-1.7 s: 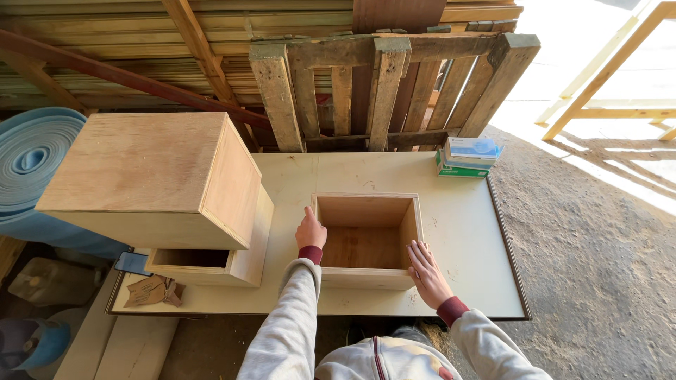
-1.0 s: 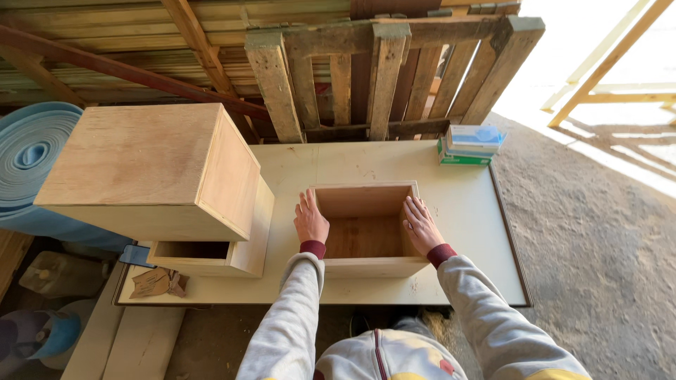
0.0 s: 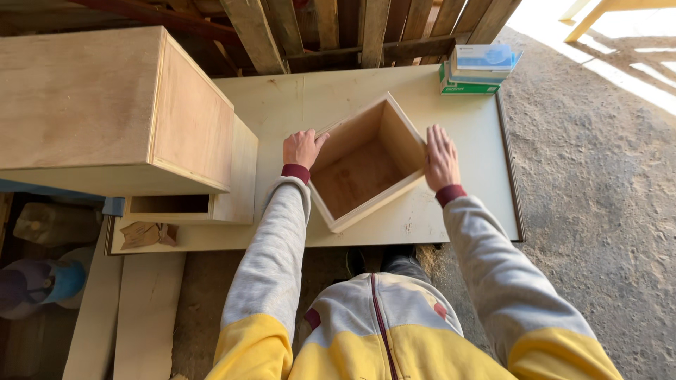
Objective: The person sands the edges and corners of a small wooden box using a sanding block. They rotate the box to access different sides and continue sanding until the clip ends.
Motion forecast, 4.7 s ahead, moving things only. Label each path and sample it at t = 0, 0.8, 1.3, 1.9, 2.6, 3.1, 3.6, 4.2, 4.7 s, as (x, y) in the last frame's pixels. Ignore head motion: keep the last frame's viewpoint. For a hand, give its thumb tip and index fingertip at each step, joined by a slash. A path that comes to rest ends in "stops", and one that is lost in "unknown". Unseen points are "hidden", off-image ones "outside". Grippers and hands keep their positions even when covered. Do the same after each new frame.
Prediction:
left hand: (330, 134)/(312, 144) (327, 169)/(315, 160) (327, 151)/(321, 113) stops
right hand: (428, 153)/(428, 127) (394, 189)/(394, 162) (395, 147)/(400, 119) (395, 171)/(400, 145) (397, 143)/(402, 118) (398, 163)/(404, 139) (394, 144)/(398, 117) (394, 132)/(400, 106) (398, 176)/(400, 150)

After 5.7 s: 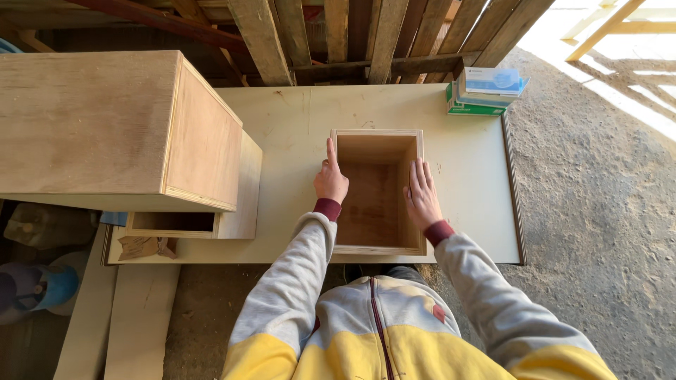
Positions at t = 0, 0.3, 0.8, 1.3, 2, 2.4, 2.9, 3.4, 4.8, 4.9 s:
right hand: (405, 188)/(410, 162) (406, 202)/(410, 177) (407, 154)/(413, 132) (407, 202)/(411, 179) (412, 173)/(415, 151) (405, 206)/(403, 184) (403, 179)/(401, 157) (403, 202)/(402, 180) (407, 170)/(407, 149) (409, 185)/(409, 164)

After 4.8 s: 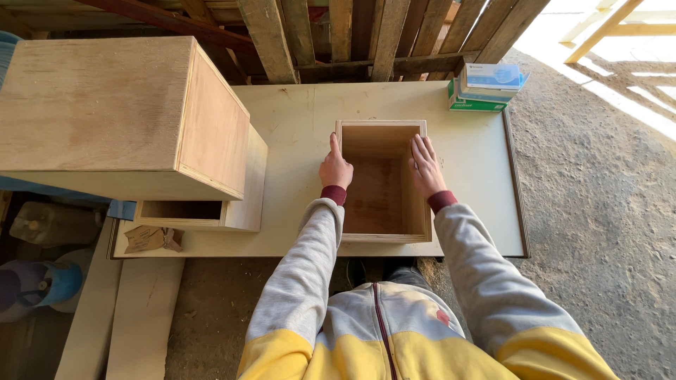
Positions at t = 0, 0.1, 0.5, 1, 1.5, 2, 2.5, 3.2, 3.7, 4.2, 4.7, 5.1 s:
right hand: (410, 159)/(410, 138) (412, 173)/(412, 152) (411, 190)/(414, 168) (409, 142)/(415, 116) (412, 193)/(417, 168) (409, 142)/(415, 115) (412, 203)/(417, 177) (407, 148)/(413, 124) (413, 195)/(418, 170) (410, 157)/(413, 132) (412, 205)/(414, 181) (408, 161)/(409, 135)

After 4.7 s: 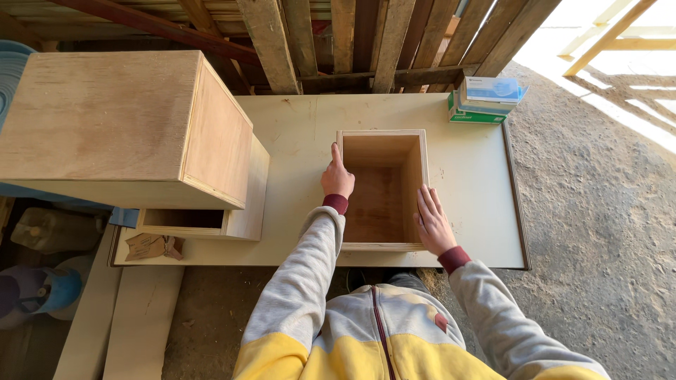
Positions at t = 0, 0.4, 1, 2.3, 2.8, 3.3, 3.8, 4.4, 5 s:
small sanding block: hidden hidden (425, 194) (424, 171) (423, 170) (424, 176) (423, 156) hidden hidden
right hand: (413, 213)/(415, 190) (409, 169)/(411, 145) (412, 214)/(415, 190) (413, 188)/(415, 165) (413, 186)/(416, 163) (412, 190)/(415, 169) (412, 170)/(416, 148) (408, 181)/(419, 157) (410, 188)/(420, 164)

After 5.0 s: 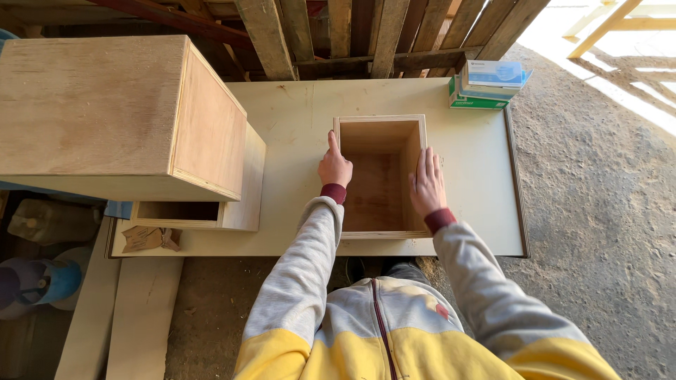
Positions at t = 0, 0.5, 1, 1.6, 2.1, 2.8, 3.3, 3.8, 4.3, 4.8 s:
small sanding block: hidden hidden hidden hidden hidden hidden hidden (433, 166) (462, 144) (444, 150)
left hand: (339, 158)/(331, 133) (339, 160)/(330, 133) (341, 159)/(332, 133) (341, 159)/(331, 133) (340, 159)/(332, 133) (339, 160)/(330, 135) (342, 161)/(330, 134) (365, 135)/(365, 103) (346, 139)/(335, 136) (329, 179)/(324, 177)
right hand: (412, 175)/(421, 150) (413, 169)/(427, 144) (411, 150)/(423, 122) (415, 167)/(428, 140) (412, 147)/(422, 117) (412, 162)/(423, 134) (411, 149)/(419, 120) (426, 188)/(437, 162) (459, 159)/(466, 139) (435, 173)/(440, 145)

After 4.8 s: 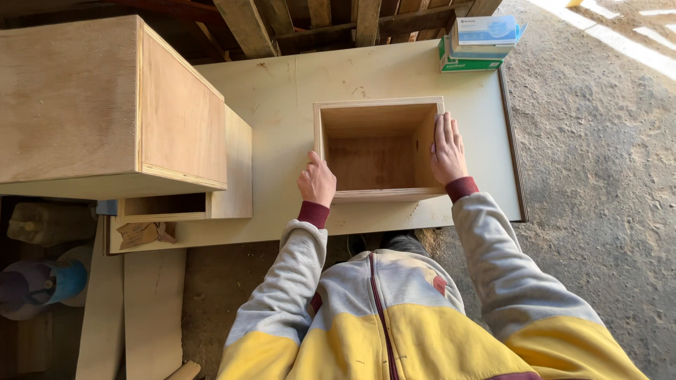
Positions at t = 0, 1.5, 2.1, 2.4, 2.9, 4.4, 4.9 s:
small sanding block: (441, 120) (443, 145) (434, 104) (439, 147) (428, 94) (411, 93) (399, 93)
left hand: (322, 162)/(316, 160) (320, 145)/(311, 121) stops
right hand: (432, 146)/(437, 115) (427, 167)/(437, 140) (427, 130)/(431, 99) (430, 173)/(435, 142) (408, 118)/(412, 85) (413, 118)/(403, 88) (388, 124)/(384, 87)

